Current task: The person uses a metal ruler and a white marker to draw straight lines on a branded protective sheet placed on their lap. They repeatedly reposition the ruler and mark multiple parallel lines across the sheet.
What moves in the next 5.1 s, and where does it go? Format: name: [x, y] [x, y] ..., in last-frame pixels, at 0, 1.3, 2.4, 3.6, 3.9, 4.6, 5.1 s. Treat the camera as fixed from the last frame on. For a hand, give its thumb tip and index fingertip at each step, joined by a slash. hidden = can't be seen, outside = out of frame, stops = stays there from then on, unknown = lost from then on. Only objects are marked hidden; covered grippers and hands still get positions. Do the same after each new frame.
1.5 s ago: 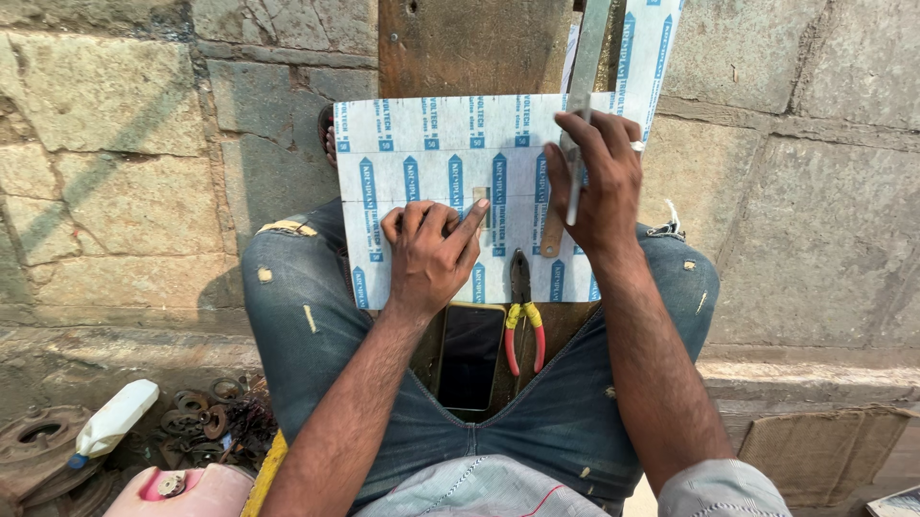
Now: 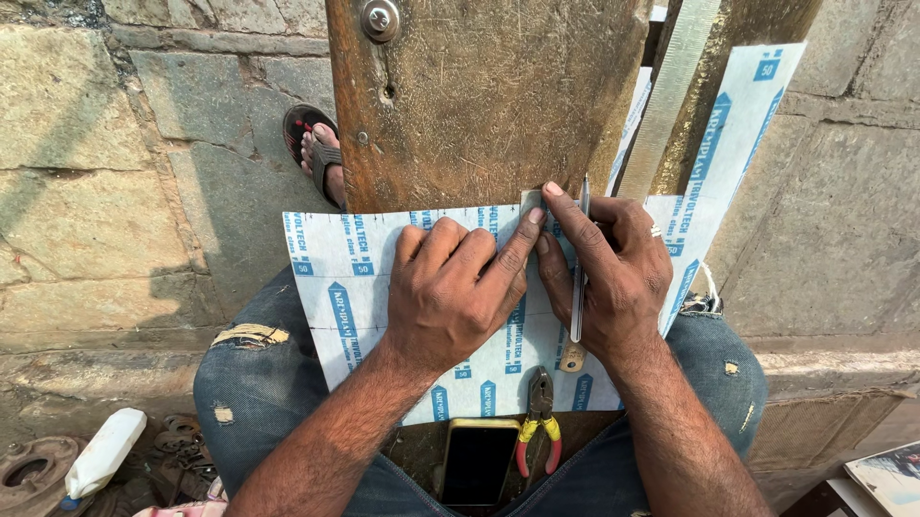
small metal strip: [532, 213] [531, 216] [531, 213] [523, 270] stops
silver-white pen: [579, 261] [619, 284] [604, 286] [563, 301] stops
left hand: [525, 257]/[532, 216] [520, 259]/[533, 215] [520, 254]/[535, 211] [501, 289]/[506, 260] [500, 296]/[511, 267] stops
right hand: [539, 234]/[553, 190] [580, 234]/[599, 236] [560, 238]/[587, 251] [529, 303]/[526, 264] stops

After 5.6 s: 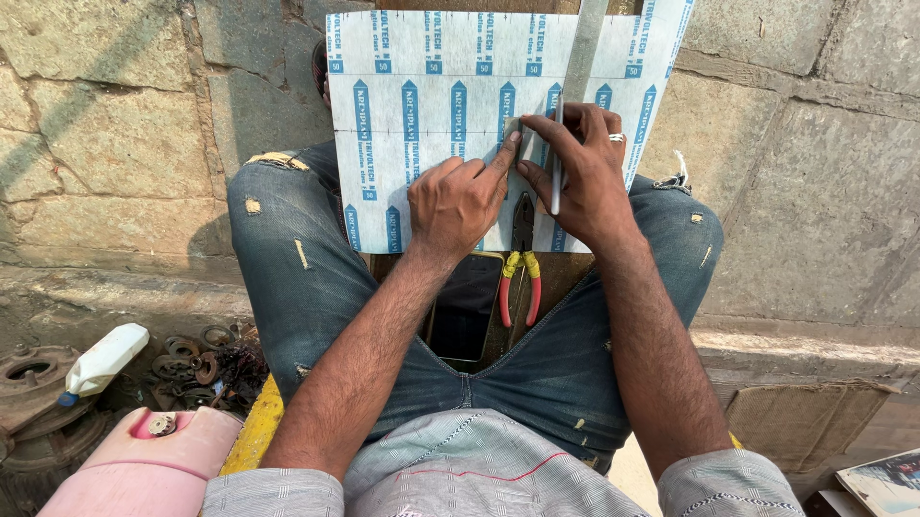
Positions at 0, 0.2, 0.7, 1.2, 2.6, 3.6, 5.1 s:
small metal strip: [519, 142] [514, 142] [513, 139] [513, 139] [511, 141] [504, 138] [537, 39]
silver-white pen: [556, 155] [610, 165] [576, 166] [564, 172] [570, 115] [580, 60] [577, 65]
white sheet with blue print: [489, 126] [489, 126] [489, 126] [489, 126] [485, 128] [496, 110] [501, 84]
left hand: [501, 174]/[513, 136] [495, 176]/[512, 137] [497, 176]/[513, 136] [499, 176]/[513, 135] [500, 177]/[510, 137] [493, 177]/[505, 133] [529, 77]/[536, 28]
right hand: [525, 172]/[529, 127] [593, 119]/[576, 106] [552, 134]/[551, 134] [534, 148]/[550, 155] [544, 109]/[549, 77] [563, 38]/[563, 18] [550, 65]/[551, 25]

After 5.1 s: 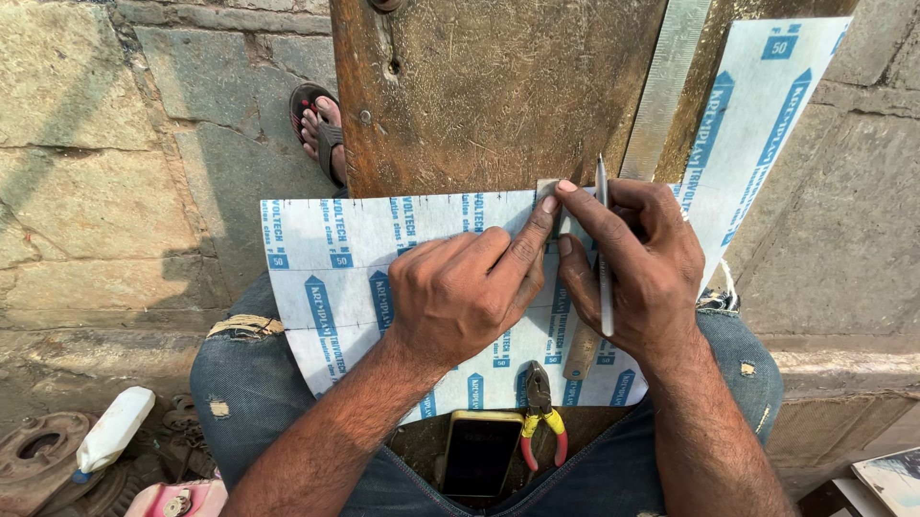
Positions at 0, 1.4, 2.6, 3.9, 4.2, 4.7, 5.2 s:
small metal strip: [551, 205] [545, 209] [543, 210] [503, 288] [540, 287] stops
silver-white pen: [604, 247] [621, 281] [626, 280] [594, 311] [580, 327] [576, 320] [577, 319]
white sheet with blue print: [503, 292] [503, 292] [503, 292] [500, 259] [483, 272] stops
left hand: [539, 252]/[550, 203] [534, 252]/[550, 203] [536, 253]/[548, 204] [500, 316]/[505, 279] [523, 310]/[527, 282] stops
right hand: [568, 233]/[570, 191] [581, 227]/[608, 248] [587, 224]/[614, 247] [561, 315]/[559, 271] [552, 321]/[546, 274] [544, 318]/[538, 276] [545, 318]/[541, 275]

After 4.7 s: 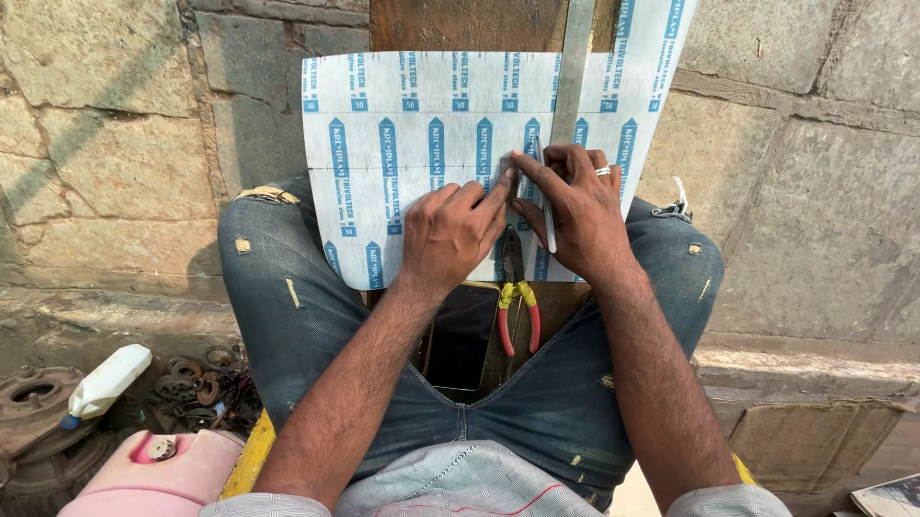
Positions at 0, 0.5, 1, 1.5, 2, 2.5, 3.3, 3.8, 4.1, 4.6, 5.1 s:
small metal strip: [512, 177] [512, 176] [510, 173] [508, 173] [508, 173] [506, 176] [466, 162] [497, 77] [496, 80] stops
silver-white pen: [546, 201] [548, 200] [568, 214] [561, 210] [560, 207] [613, 172] [539, 108] [537, 101] [538, 107] stops
white sheet with blue print: [471, 164] [471, 164] [471, 164] [471, 164] [471, 164] [471, 164] [462, 162] [461, 171] [458, 189] stops
long steel ruler: [569, 89] [569, 89] [569, 89] [569, 89] [569, 89] [569, 89] [539, 63] [546, 43] stops
left hand: [501, 206]/[504, 178] [502, 206]/[508, 172] [500, 209]/[508, 169] [498, 207]/[506, 169] [497, 206]/[507, 167] [500, 204]/[505, 170] [462, 189]/[466, 153] [490, 110]/[493, 71] [488, 118]/[492, 70] stops
right hand: [521, 206]/[514, 158] [522, 206]/[517, 159] [540, 180]/[555, 184] [526, 181]/[544, 190] [525, 180]/[545, 189] [587, 130]/[589, 118] [510, 115]/[515, 76] [505, 107]/[512, 52] [501, 117]/[511, 56] stops

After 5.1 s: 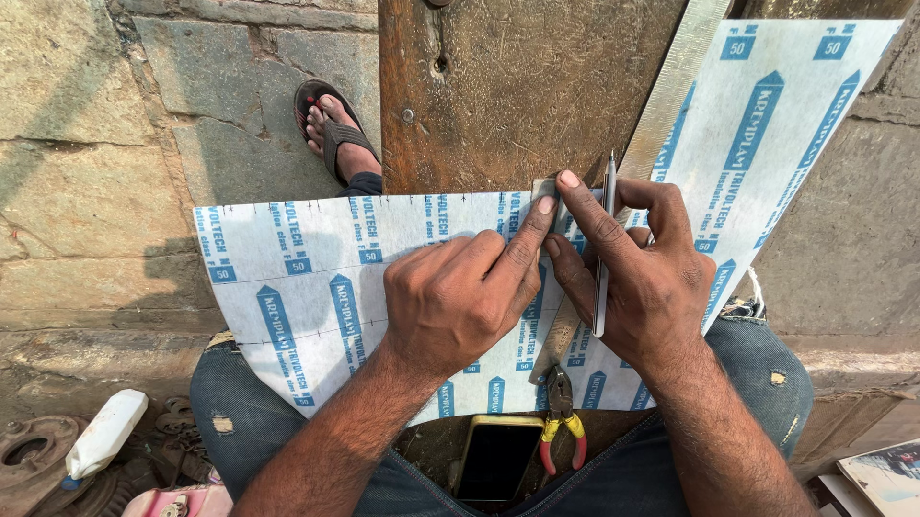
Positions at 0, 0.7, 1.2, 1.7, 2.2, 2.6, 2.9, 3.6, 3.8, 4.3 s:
small metal strip: [546, 205] [542, 205] [544, 204] [545, 206] [545, 206] [544, 205] [546, 207] [545, 212] [543, 213] [517, 294]
silver-white pen: [605, 247] [654, 268] [632, 280] [627, 275] [629, 281] [630, 277] [627, 280] [653, 280] [702, 280] [610, 356]
left hand: [535, 253]/[547, 204] [524, 252]/[547, 199] [533, 255]/[550, 199] [529, 253]/[550, 200] [533, 252]/[551, 200] [532, 251]/[549, 200] [535, 252]/[552, 202] [536, 258]/[550, 205] [533, 258]/[545, 215] [505, 327]/[517, 290]
right hand: [549, 240]/[570, 179] [634, 230]/[645, 180] [591, 232]/[628, 246] [586, 227]/[620, 249] [585, 234]/[617, 253] [583, 228]/[620, 248] [582, 231]/[615, 249] [615, 228]/[636, 244] [664, 228]/[651, 207] [565, 356]/[579, 297]

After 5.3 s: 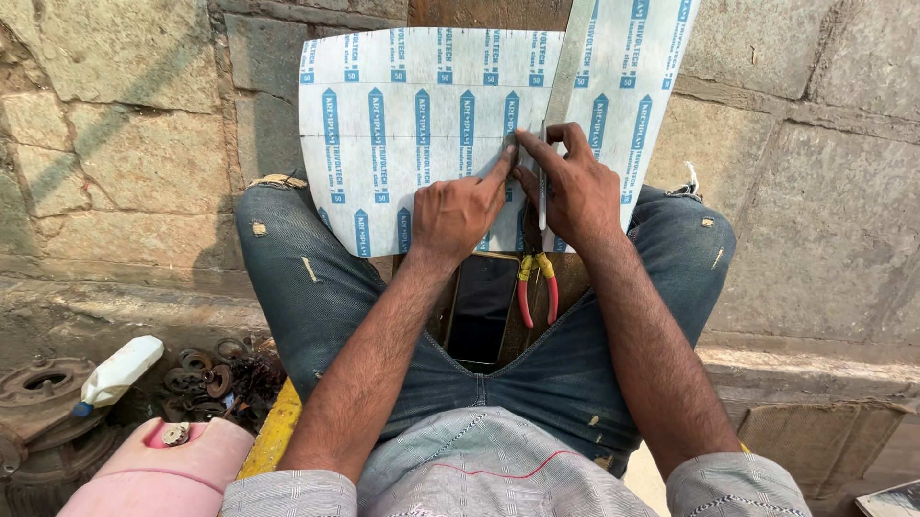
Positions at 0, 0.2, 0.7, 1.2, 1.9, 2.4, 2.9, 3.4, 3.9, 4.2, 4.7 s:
small metal strip: [513, 151] [512, 147] [512, 146] [514, 146] [509, 146] [509, 146] [510, 146] [510, 146] [519, 167] [515, 166] [486, 164]
silver-white pen: [542, 177] [541, 173] [544, 173] [545, 172] [559, 184] [557, 181] [555, 182] [556, 180] [580, 173] [559, 169] [555, 172]
left hand: [501, 186]/[503, 148] [501, 183]/[503, 144] [501, 184]/[504, 144] [502, 185]/[506, 143] [498, 188]/[508, 143] [498, 187]/[507, 143] [499, 187]/[507, 143] [502, 187]/[508, 142] [510, 193]/[517, 163] [509, 188]/[507, 148] [491, 188]/[485, 148]
right hand: [523, 172]/[524, 133] [520, 167]/[522, 129] [523, 164]/[524, 126] [521, 164]/[524, 126] [529, 153]/[545, 161] [526, 152]/[541, 158] [523, 154]/[539, 161] [524, 154]/[540, 161] [552, 131]/[550, 117] [529, 146]/[542, 114] [525, 150]/[535, 119]

